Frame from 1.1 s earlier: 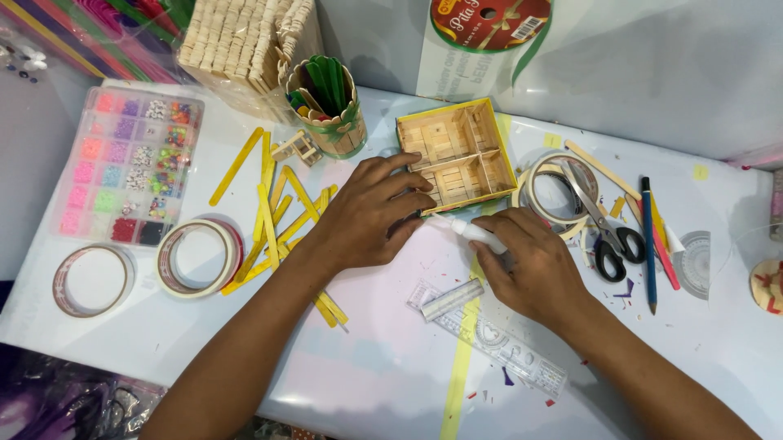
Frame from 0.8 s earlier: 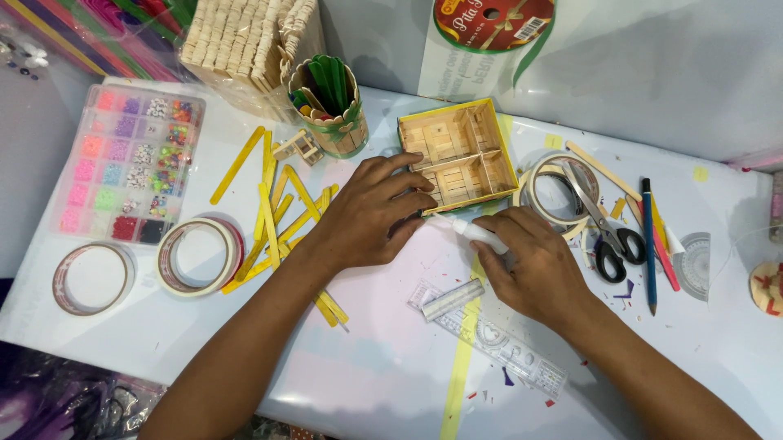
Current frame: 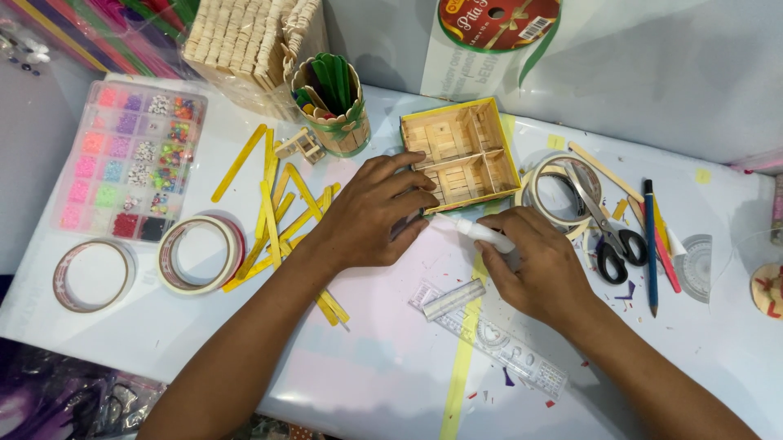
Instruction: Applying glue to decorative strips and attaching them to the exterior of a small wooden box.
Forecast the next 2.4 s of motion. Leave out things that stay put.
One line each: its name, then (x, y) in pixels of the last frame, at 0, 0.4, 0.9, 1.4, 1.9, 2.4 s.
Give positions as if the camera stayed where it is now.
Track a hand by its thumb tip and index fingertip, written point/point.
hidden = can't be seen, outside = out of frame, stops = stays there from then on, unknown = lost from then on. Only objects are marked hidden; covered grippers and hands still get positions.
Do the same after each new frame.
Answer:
small white glue bottle: (487, 236) (508, 237) stops
right hand: (483, 239)/(480, 224) (500, 240)/(501, 222) (506, 245)/(508, 224) stops

